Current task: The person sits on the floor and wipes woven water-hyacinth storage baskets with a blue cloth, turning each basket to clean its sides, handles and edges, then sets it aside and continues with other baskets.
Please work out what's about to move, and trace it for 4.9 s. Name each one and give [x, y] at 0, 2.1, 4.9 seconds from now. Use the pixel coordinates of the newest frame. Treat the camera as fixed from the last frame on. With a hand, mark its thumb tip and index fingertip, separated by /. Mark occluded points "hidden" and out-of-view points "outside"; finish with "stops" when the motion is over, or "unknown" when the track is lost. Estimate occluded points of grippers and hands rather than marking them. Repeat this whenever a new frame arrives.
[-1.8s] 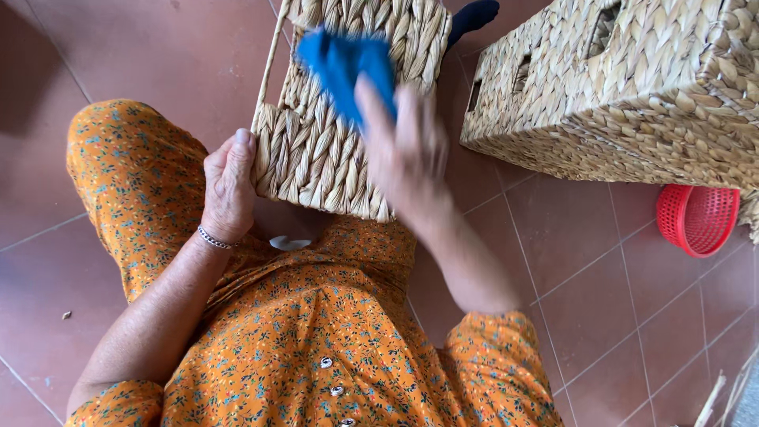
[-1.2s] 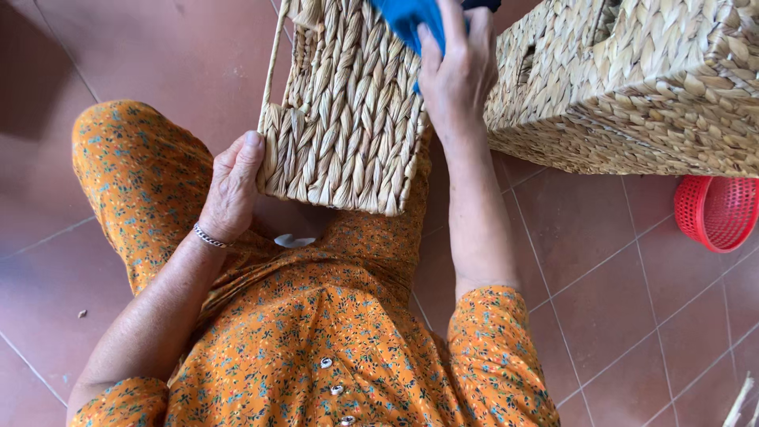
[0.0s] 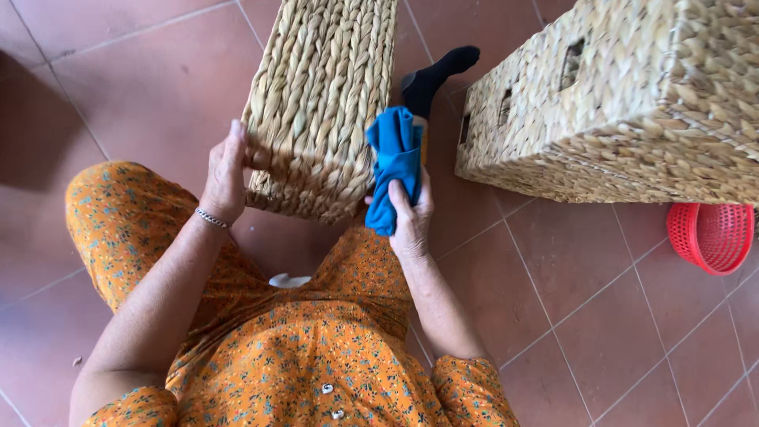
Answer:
woven water-hyacinth basket: [323, 101] [324, 155] [316, 141]
blue cloth: [394, 166] [301, 81] hidden
left hand: [233, 129]/[263, 146] [252, 213]/[271, 226] [231, 205]/[263, 220]
right hand: [393, 185]/[407, 157] [304, 101]/[291, 74] unknown

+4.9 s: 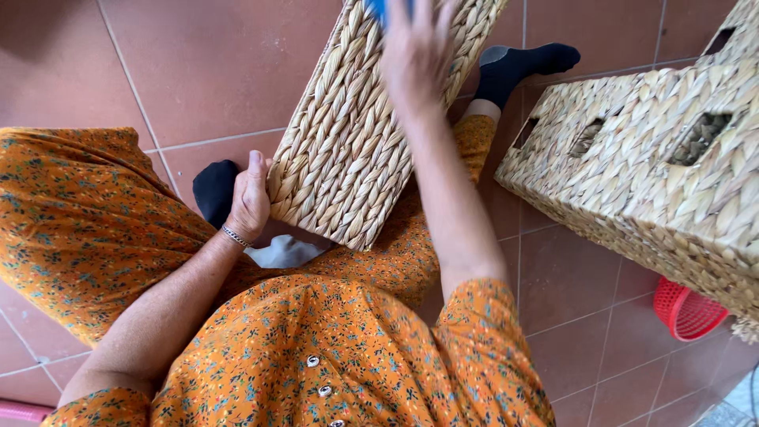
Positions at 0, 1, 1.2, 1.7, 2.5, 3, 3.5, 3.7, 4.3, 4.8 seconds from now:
woven water-hyacinth basket: [368, 107] [366, 116] [373, 106] [351, 126] [364, 118] [399, 95] [379, 113] [388, 104] [367, 110] [358, 92]
blue cloth: hidden [422, 64] [334, 222] [435, 68] [389, 34] [310, 175] [326, 111] [333, 84] [459, 38] [307, 217]
left hand: [253, 155]/[282, 176] [268, 153]/[284, 168] [268, 158]/[280, 174] [254, 156]/[263, 178] [266, 152]/[280, 175] [272, 165]/[285, 198] [274, 168]/[285, 189] [262, 162]/[283, 182] [274, 158]/[284, 173] [245, 119]/[252, 135]

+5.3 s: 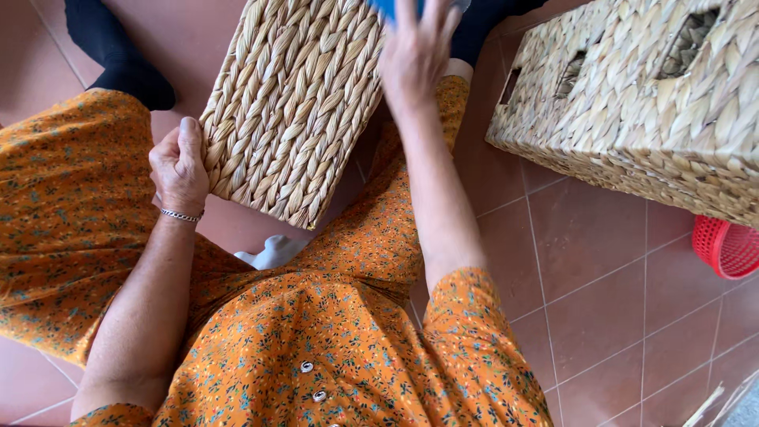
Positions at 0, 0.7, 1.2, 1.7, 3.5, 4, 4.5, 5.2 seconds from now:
woven water-hyacinth basket: [302, 95] [307, 91] [331, 64] [321, 87] [313, 91] [334, 69] [326, 84] [312, 82]
blue cloth: [397, 8] [395, 5] [250, 166] outside hidden [240, 142] outside outside
left hand: [190, 121]/[207, 141] [182, 117]/[207, 144] [187, 118]/[225, 139] [197, 123]/[221, 144] [185, 116]/[210, 139] [176, 119]/[223, 139] [217, 127]/[228, 142] [193, 116]/[210, 127]
right hand: [385, 33]/outside outside [296, 183]/[265, 166] outside unknown

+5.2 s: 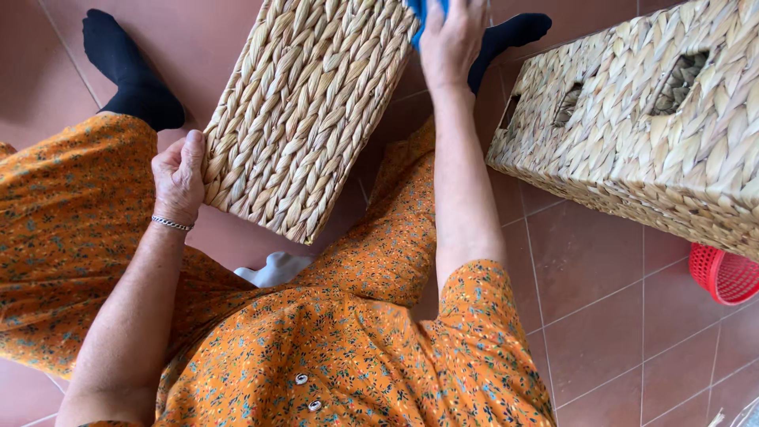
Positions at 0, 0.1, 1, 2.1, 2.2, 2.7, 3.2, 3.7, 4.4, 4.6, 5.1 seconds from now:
woven water-hyacinth basket: [314, 107] [314, 107] [326, 99] [355, 86] [353, 77] [343, 90] [356, 75] [319, 93] [326, 101] [325, 102] [277, 132]
blue cloth: [418, 11] [426, 11] [424, 69] [456, 189] [356, 197] outside [298, 198] outside outside [279, 150] outside
left hand: [196, 138]/[212, 148] [201, 146]/[214, 157] outside/[308, 1] [253, 158]/[254, 153] [247, 163]/[257, 160] [249, 162]/[273, 177] [251, 157]/[273, 182] [255, 128]/[285, 128] [255, 161]/[280, 166] [216, 179]/[241, 191] [189, 180]/[213, 197]

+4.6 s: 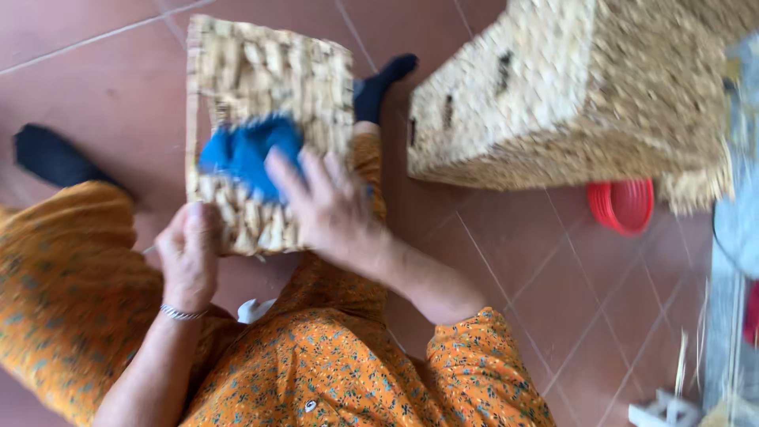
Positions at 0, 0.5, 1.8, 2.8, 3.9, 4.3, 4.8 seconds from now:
woven water-hyacinth basket: [270, 133] [236, 170] [295, 147] [314, 158] [333, 153] [316, 125] [310, 120]
blue cloth: [251, 154] [242, 51] [267, 194] [291, 139] [377, 59] [273, 161] [286, 120]
left hand: [198, 209]/[218, 220] [171, 222]/[192, 237] [202, 140]/[229, 163] [227, 126]/[232, 162] [257, 132]/[268, 149] [224, 107]/[220, 120] [220, 84]/[233, 110]
right hand: [296, 189]/[272, 155] [283, 72]/[262, 26] [284, 229]/[271, 202] [324, 150]/[314, 122] [372, 94]/[383, 68] [313, 180]/[297, 161] [312, 162]/[294, 121]

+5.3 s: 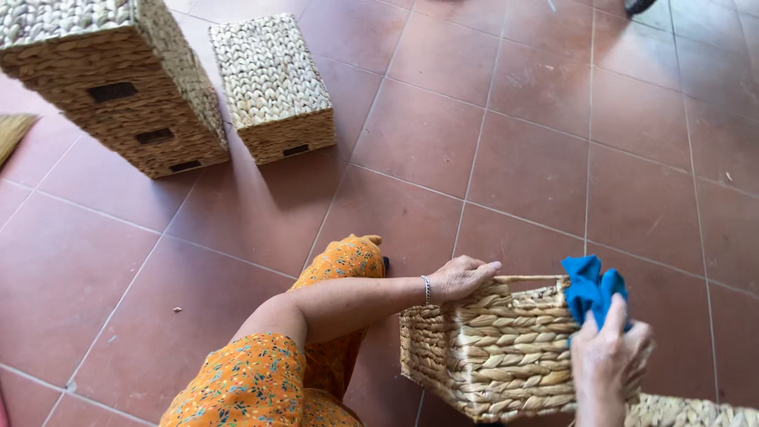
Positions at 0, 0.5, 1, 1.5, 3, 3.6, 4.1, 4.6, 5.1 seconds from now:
woven water-hyacinth basket: [504, 346] [498, 367] [492, 364] [473, 364] [497, 376] [493, 386] [520, 365] [523, 363] [474, 387]
blue cloth: [593, 289] [537, 312] [438, 351] [546, 346] [577, 372] [630, 380] [465, 342] [553, 350] [609, 376]
left hand: [496, 266]/[488, 279] [477, 272]/[474, 302] [445, 269]/[445, 297] [447, 286]/[443, 298] [465, 295]/[462, 307] [476, 311]/[478, 313] [475, 270]/[467, 297] [495, 290]/[491, 291] [465, 306]/[456, 317]
right hand: [588, 315]/[616, 296] [538, 344]/[562, 316] [436, 392]/[447, 359] [525, 386]/[550, 374] [549, 393]/[569, 388] [621, 405]/[670, 404] [468, 378]/[483, 355] [536, 373]/[564, 360] [590, 408]/[633, 403]

